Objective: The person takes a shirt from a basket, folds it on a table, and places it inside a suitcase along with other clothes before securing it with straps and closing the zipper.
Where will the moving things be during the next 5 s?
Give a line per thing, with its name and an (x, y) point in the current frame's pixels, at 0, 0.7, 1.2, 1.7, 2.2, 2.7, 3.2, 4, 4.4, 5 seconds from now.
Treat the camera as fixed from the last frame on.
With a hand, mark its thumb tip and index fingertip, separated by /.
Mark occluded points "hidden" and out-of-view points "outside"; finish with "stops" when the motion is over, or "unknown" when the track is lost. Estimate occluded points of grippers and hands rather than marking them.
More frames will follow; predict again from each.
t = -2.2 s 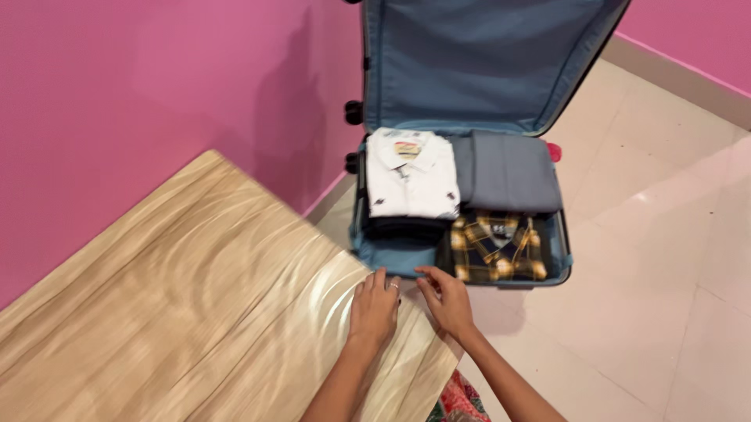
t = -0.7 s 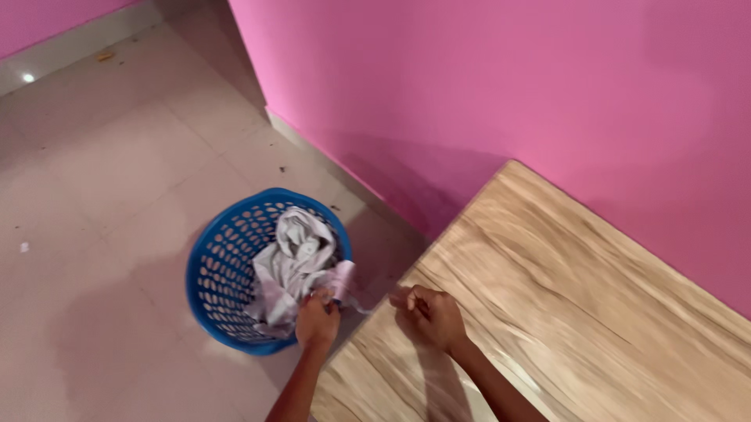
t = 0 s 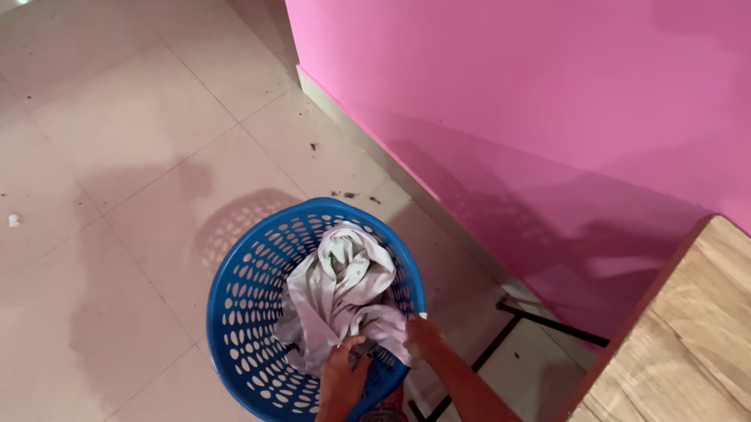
pale pinkish-white shirt: (341, 293) outside hidden hidden outside outside (699, 374) (387, 239) (391, 238) (405, 230)
white long-sleeved shirt: hidden hidden hidden hidden hidden hidden hidden (342, 301) (338, 300) (329, 288)
left hand: (367, 356)/(360, 336) (424, 347)/(371, 289) outside outside outside outside (354, 316)/(351, 311) (405, 363)/(397, 350) (386, 359)/(378, 360) (299, 251)/(293, 246)
right hand: (405, 345)/(408, 331) (610, 411)/(653, 419) unknown

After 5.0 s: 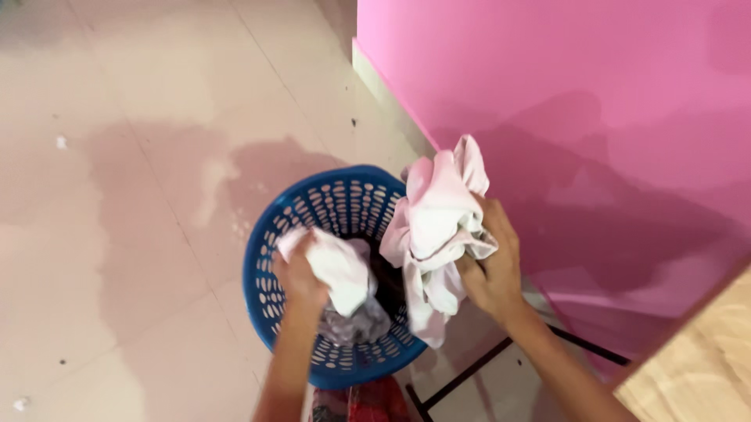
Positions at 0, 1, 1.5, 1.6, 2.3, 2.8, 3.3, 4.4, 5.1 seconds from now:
pale pinkish-white shirt: (437, 232) hidden hidden hidden hidden hidden hidden (337, 211) (337, 211)
white long-sleeved shirt: (338, 281) outside outside outside outside outside outside outside outside
right hand: (457, 239)/(462, 192) (548, 320)/(588, 228) outside unknown

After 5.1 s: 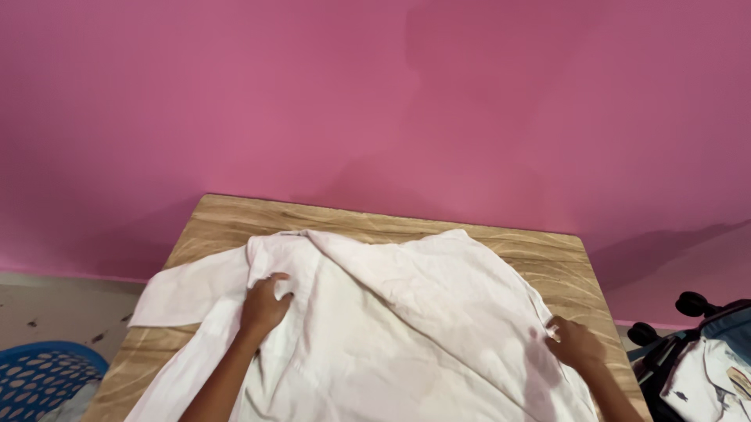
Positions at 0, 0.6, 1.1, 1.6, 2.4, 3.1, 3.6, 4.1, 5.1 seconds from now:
white long-sleeved shirt: (381, 328) (386, 327) (388, 359) (402, 331) (405, 325) (429, 326) (420, 324) (402, 319) (387, 309)
left hand: (290, 301)/(287, 282) (255, 310)/(256, 282) (265, 298)/(267, 268) (273, 254)/(269, 241) (262, 349)/(258, 316) (338, 416)/(352, 390) (260, 400)/(274, 373) (202, 294)/(198, 273) (195, 337)/(189, 331)
right hand: (544, 339)/(548, 325) (586, 329)/(578, 306) (573, 334)/(570, 313) (552, 290)/(561, 282) (461, 356)/(464, 330) outside/(448, 410) outside (628, 399)/(621, 387) (588, 400)/(601, 375)

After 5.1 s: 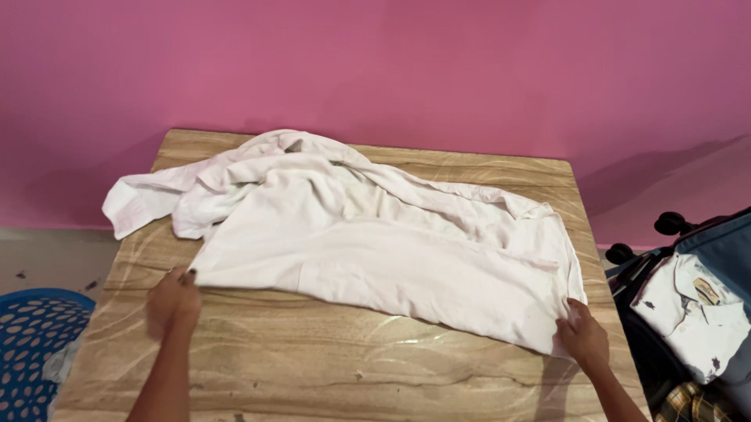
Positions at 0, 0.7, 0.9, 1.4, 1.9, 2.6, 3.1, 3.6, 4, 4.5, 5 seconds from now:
white long-sleeved shirt: (370, 246) (349, 282) (361, 281) (358, 278) (362, 283) (359, 304) (355, 286) (339, 289) (359, 287) (366, 290) (363, 282)
left hand: (189, 276)/(184, 272) (169, 333)/(147, 319) (315, 312)/(301, 282) (344, 322)/(330, 285) (346, 325)/(328, 285) (237, 292)/(230, 284) (188, 226)/(179, 230) (333, 288)/(343, 281) (267, 273)/(275, 278) (244, 295)/(228, 293) (261, 299)/(239, 289)
right hand: (555, 320)/(568, 299) (549, 317)/(549, 291) (423, 309)/(424, 286) (537, 314)/(554, 291) (369, 334)/(372, 296) (518, 301)/(537, 277) (406, 270)/(413, 243) (375, 211)/(392, 177) (497, 232)/(498, 214) (544, 291)/(554, 290) (504, 277)/(525, 284)

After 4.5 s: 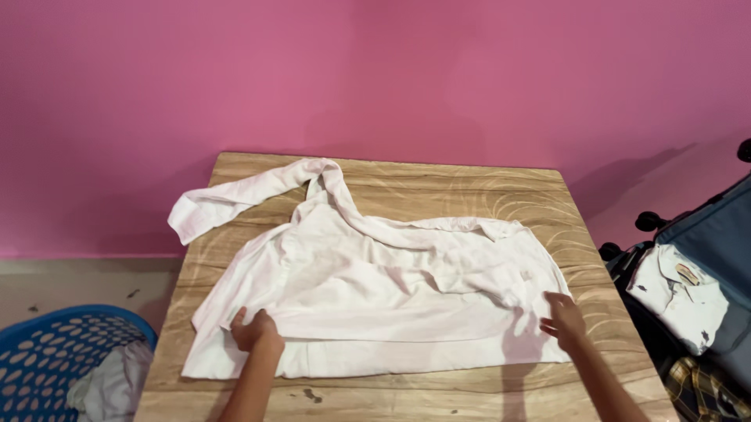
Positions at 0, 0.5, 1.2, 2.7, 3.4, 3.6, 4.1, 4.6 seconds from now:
white long-sleeved shirt: (381, 299) (378, 291) (383, 297) (381, 299) (384, 289) (399, 281) (383, 307) (379, 308)
left hand: (264, 309)/(247, 308) (282, 312)/(260, 303) (244, 353)/(226, 341) (293, 329)/(265, 301) (339, 214)/(346, 195) (342, 205)/(342, 199) (339, 318)/(334, 299) (286, 281)/(257, 273)
right hand: (546, 292)/(553, 292) (508, 281)/(527, 287) (559, 331)/(563, 311) (503, 311)/(513, 282) (507, 247)/(504, 233) (534, 227)/(530, 224) (559, 287)/(549, 287) (476, 287)/(469, 283)

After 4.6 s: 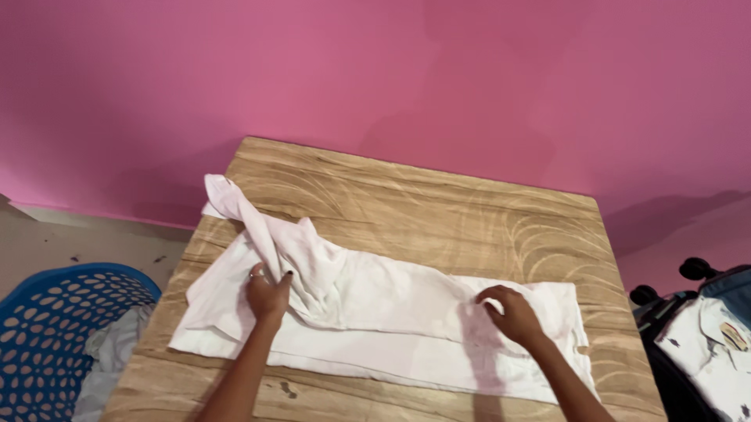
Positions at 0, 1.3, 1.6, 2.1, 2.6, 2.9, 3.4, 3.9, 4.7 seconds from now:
white long-sleeved shirt: (381, 314) (388, 314) (399, 316) (401, 313) (389, 309) (392, 312) (389, 315) stops
left hand: (293, 275)/(266, 262) (355, 348)/(374, 330) (349, 279)/(352, 265) (283, 252)/(291, 239) (285, 250)/(292, 234) (273, 240)/(285, 236) (246, 232)/(257, 226) (365, 296)/(374, 278) (382, 336)/(385, 309)
right hand: (486, 306)/(479, 301) (516, 268)/(508, 260) (565, 298)/(558, 293) (396, 261)/(403, 236) (417, 275)/(411, 255) (385, 304)/(387, 291) (409, 267)/(422, 270) (526, 325)/(516, 298) (551, 340)/(557, 312)

